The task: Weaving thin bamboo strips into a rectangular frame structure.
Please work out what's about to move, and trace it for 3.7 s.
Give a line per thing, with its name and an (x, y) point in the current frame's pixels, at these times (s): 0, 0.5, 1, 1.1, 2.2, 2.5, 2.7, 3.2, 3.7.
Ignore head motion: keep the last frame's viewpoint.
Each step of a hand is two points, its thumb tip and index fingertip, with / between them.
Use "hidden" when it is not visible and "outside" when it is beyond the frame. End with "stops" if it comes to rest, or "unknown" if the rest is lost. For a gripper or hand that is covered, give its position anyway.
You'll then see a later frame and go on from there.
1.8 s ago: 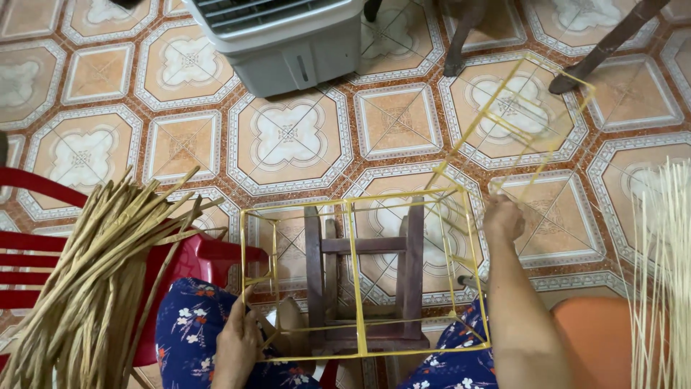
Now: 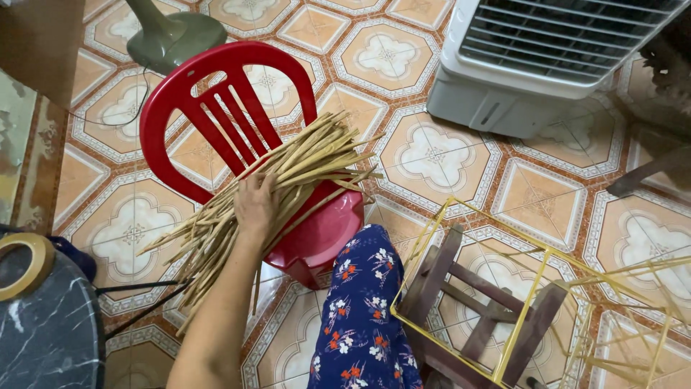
flat dried tan reed strip: hidden hidden (337, 200) (338, 210) outside outside outside outside outside
left hand: (280, 189)/(276, 176) (277, 208)/(272, 200) (303, 227)/(304, 223) (306, 232)/(306, 229) outside outside outside outside outside

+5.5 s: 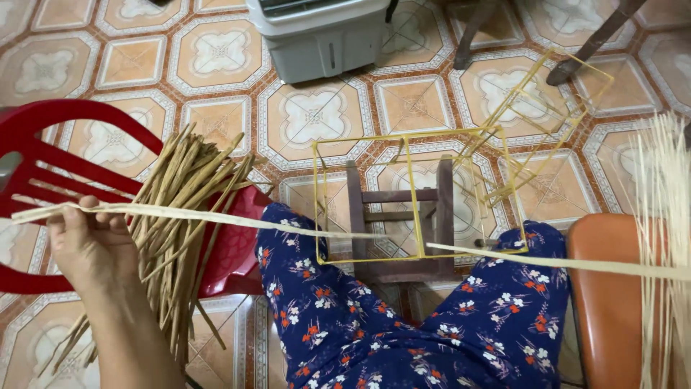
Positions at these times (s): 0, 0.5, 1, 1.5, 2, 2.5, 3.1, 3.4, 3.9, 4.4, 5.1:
flat dried tan reed strip: hidden hidden hidden (530, 323) (515, 320) (448, 322) (401, 311) (385, 310) (371, 310) (325, 270) (357, 217)
narrow dried tan reed strip: (184, 214) (148, 225) (181, 224) (168, 226) (168, 226) (168, 224) (165, 237) (170, 235) stops
left hand: (63, 207)/(67, 208) (35, 187)/(36, 188) (211, 206)/(207, 195) (311, 239)/(303, 228) (309, 237)/(309, 229) (283, 242)/(281, 227) (242, 247)/(240, 236) (297, 244)/(302, 231) (301, 250)/(299, 248) (308, 262)/(311, 255) (318, 264)/(316, 248)

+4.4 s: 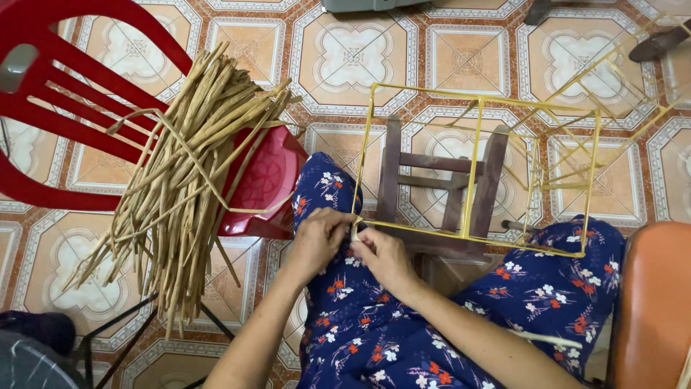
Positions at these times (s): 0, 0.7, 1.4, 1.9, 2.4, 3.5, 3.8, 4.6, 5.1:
yellow rectangular wire frame: (473, 173) (474, 171) (474, 174) (485, 172) (478, 173) (469, 174) (470, 174) (476, 177) (450, 164)
flat dried tan reed strip: (362, 236) (410, 186) (421, 190) (390, 257) (403, 149) (376, 139) (377, 138) (377, 126) (343, 122)
left hand: (347, 225)/(351, 218) (358, 230)/(360, 212) (360, 223)/(356, 218) (362, 226)/(369, 214) (366, 215)/(360, 218) (348, 203)/(356, 206) (345, 201)/(352, 200) (339, 188)/(342, 184) (311, 182)/(312, 189)
right hand: (356, 243)/(356, 244) (410, 165)/(388, 165) (369, 239)/(379, 201) (376, 231)/(371, 243) (516, 175)/(495, 162) (594, 228)/(588, 210) (596, 232)/(598, 211) (591, 240)/(602, 218) outside

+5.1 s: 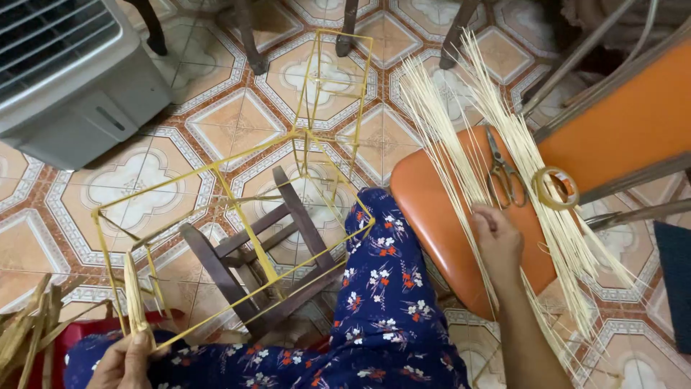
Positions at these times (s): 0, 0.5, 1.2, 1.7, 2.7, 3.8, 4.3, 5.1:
yellow rectangular wire frame: (246, 227) (258, 221) (264, 216) (263, 211) (263, 215) (270, 224) (266, 221) (267, 218)
flat dried tan reed strip: (131, 265) (154, 251) (162, 245) (163, 243) (163, 240) (183, 237) (170, 236) (157, 245)
thin pale bamboo strip: hidden (475, 231) (548, 144) (535, 168) (512, 209) (422, 207) (241, 223) (181, 263)
left hand: (137, 339)/(148, 343) (158, 320)/(168, 321) (165, 311)/(174, 311) (165, 310)/(174, 309) (165, 309)/(174, 306) (181, 301)/(186, 306) (182, 297)/(187, 303) (184, 294)/(177, 288)
right hand: (474, 218)/(472, 208) (477, 232)/(478, 233) (542, 149)/(540, 146) (465, 236)/(472, 233) (519, 217)/(516, 217) (447, 167)/(446, 170) (246, 184)/(247, 187) (188, 278)/(191, 280)

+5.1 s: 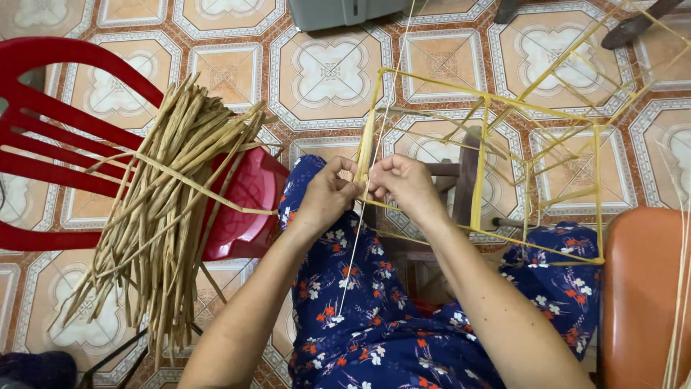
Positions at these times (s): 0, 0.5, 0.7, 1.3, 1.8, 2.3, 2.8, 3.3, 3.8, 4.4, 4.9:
yellow rectangular wire frame: (479, 168) (481, 172) (481, 171) (486, 172) (479, 173) (484, 168) (481, 173) (470, 174) (472, 168) (471, 168) (462, 163)
flat dried tan reed strip: (369, 130) (375, 141) (380, 145) (393, 243) (415, 162) (445, 197) (419, 213) (409, 174) (413, 146) (404, 150) (400, 142)
thin pale bamboo strip: (376, 157) (386, 157) (390, 153) (375, 156) (370, 159) (378, 156) (375, 165) (383, 142) (399, 105) (394, 115) (383, 107)
thin pale bamboo strip: hidden hidden hidden hidden hidden hidden hidden hidden hidden (687, 338) outside
left hand: (363, 184)/(359, 175) (364, 186)/(370, 184) (363, 190)/(374, 193) (366, 195)/(369, 206) (374, 198)/(364, 193) (369, 185)/(366, 193) (363, 228)/(364, 233) (359, 200)/(362, 182) (374, 193)/(370, 200) (372, 192)/(366, 200) (362, 190)/(358, 200)
right hand: (373, 173)/(372, 176) (375, 222)/(382, 189) (368, 199)/(368, 158) (396, 243)/(393, 261) (462, 203)/(430, 208) (388, 218)/(383, 218) (432, 213)/(421, 230) (421, 172)/(430, 171) (570, 189)/(576, 171) (681, 340)/(681, 340) outside

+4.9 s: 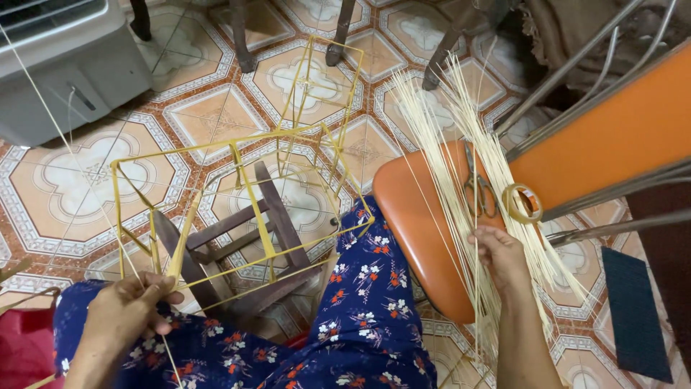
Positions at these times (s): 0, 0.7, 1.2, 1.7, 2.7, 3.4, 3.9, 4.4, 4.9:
flat dried tan reed strip: (191, 214) (192, 213) (206, 216) stops
thin pale bamboo strip: (103, 207) (102, 211) (112, 192) stops
thin pale bamboo strip: (475, 221) (460, 242) (380, 244) (312, 257) (273, 253) (276, 251) (276, 255) (279, 254) (315, 254)
thin pale bamboo strip: hidden hidden hidden hidden hidden (485, 223) (481, 220) (499, 207) (381, 205)
left hand: (167, 282)/(172, 293) (162, 279)/(167, 278) (261, 279)/(261, 256) (306, 251)/(315, 237) (274, 249)/(288, 240) (277, 247)/(292, 239) (278, 250)/(293, 242) (276, 249)/(292, 242) (311, 242)/(323, 238)
right hand: (479, 232)/(475, 229) (464, 238)/(460, 237) (402, 277)/(398, 276) (372, 313)/(370, 314) (479, 225)/(482, 226) (488, 223)/(483, 224) (478, 220)/(484, 224) (500, 208)/(498, 210) (408, 243)/(404, 239)

